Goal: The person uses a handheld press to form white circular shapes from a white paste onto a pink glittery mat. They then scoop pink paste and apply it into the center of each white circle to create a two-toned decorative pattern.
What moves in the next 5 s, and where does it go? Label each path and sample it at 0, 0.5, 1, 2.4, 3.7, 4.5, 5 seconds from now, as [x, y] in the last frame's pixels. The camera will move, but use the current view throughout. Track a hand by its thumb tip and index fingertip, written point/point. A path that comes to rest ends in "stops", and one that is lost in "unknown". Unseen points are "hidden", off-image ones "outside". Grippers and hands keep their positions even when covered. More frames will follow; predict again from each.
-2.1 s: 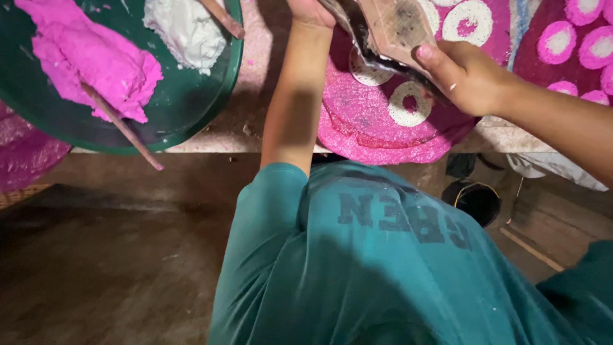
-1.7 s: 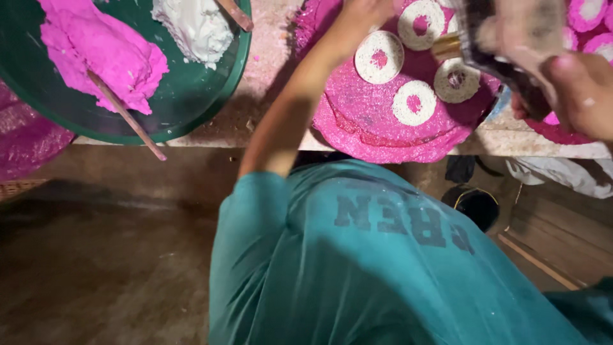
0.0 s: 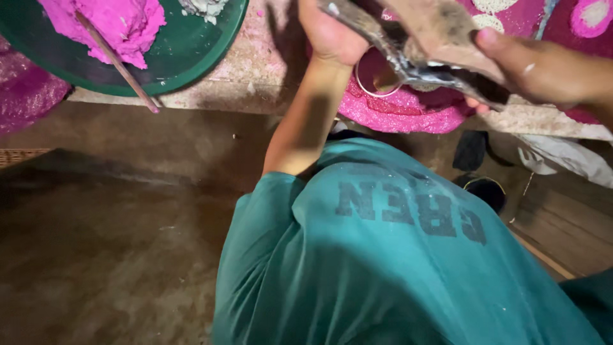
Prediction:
wooden press with white paste: [421, 48] [416, 44] [396, 53] outside hidden hidden hidden
wooden press with pink paste: hidden hidden hidden outside [422, 42] [430, 23] outside
thin white ring mold: [378, 74] [378, 74] [378, 74] [252, 79] [267, 78] stops
right hand: [481, 38]/[463, 90] [465, 40]/[481, 82] [444, 54]/[450, 91] outside [470, 47]/[446, 85] [482, 26]/[468, 65] outside/[494, 18]

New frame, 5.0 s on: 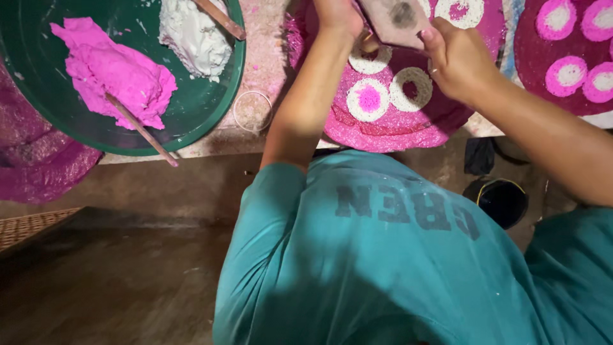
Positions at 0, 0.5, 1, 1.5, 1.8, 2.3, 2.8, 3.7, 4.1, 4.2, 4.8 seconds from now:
wooden press with pink paste: [393, 21] [407, 10] outside [272, 211] [177, 234] [24, 120] [3, 100] outside [37, 88] [51, 85] [15, 69]
wooden stick for pink paste: [142, 130] [142, 130] [142, 130] [142, 130] [142, 130] [142, 130] [92, 33] [15, 76] [0, 92] outside outside
right hand: [427, 28]/[432, 43] [449, 16]/[451, 36] outside/[457, 6] [252, 247]/[223, 194] [156, 253]/[157, 223] outside [110, 53]/[99, 42] [14, 95]/[1, 80] outside outside [15, 145]/outside

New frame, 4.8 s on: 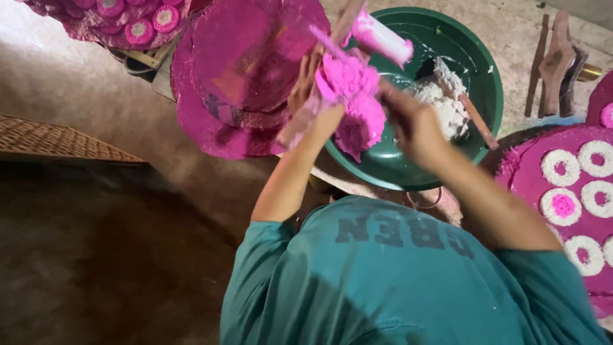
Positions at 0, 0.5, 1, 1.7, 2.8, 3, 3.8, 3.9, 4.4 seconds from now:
wooden press with pink paste: [335, 72] [332, 68] [355, 90] [353, 94] [317, 66] [318, 63] [489, 152] [529, 174] outside
wooden stick for pink paste: [359, 69] [383, 109] [464, 87] [512, 110] [389, 97] [378, 98] [420, 116] [427, 119] [468, 137]
left hand: [341, 75]/[324, 42] [340, 62]/[317, 31] [359, 114]/[360, 79] [349, 113]/[347, 74] [345, 77]/[328, 43] [337, 67]/[310, 37] [461, 180]/[473, 147] [480, 190]/[488, 161] outside
right hand: [393, 120]/[382, 89] [392, 124]/[387, 103] [393, 116]/[390, 101] [424, 122]/[421, 113] [399, 118]/[392, 101] [392, 118]/[385, 96] outside outside outside

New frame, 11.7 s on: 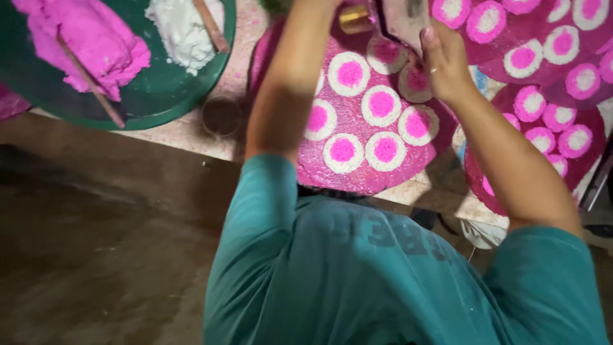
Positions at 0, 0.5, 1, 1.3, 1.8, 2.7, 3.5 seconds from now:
wooden press with pink paste: [395, 21] outside outside stops
pink mat with paste circles: [364, 105] [364, 105] [366, 76] [359, 72] [371, 80] [486, 130] [486, 108]
dark red glittery mat: hidden hidden hidden hidden hidden [358, 106] [342, 97]

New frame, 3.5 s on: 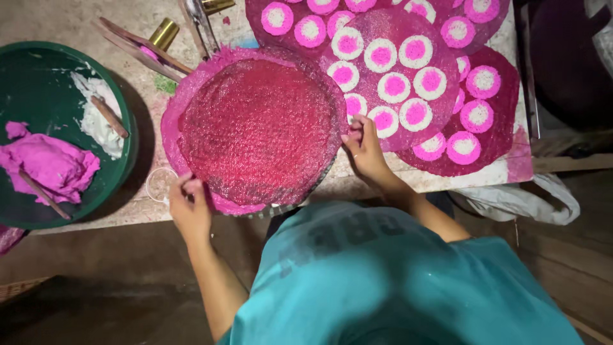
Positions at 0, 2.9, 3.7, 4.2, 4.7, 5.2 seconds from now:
wooden press with white paste: [198, 19] hidden [219, 271] [223, 162] [151, 172] [123, 153]
thin white ring mold: [163, 185] [134, 133] [73, 167] [73, 167] [193, 123] [164, 129]
dark red glittery mat: [259, 129] [255, 101] stops
left hand: [199, 179]/[190, 172] [131, 163]/[133, 149] [133, 273]/[144, 249] [166, 230]/[191, 208] [145, 207]/[149, 199] [102, 202]/[98, 196]

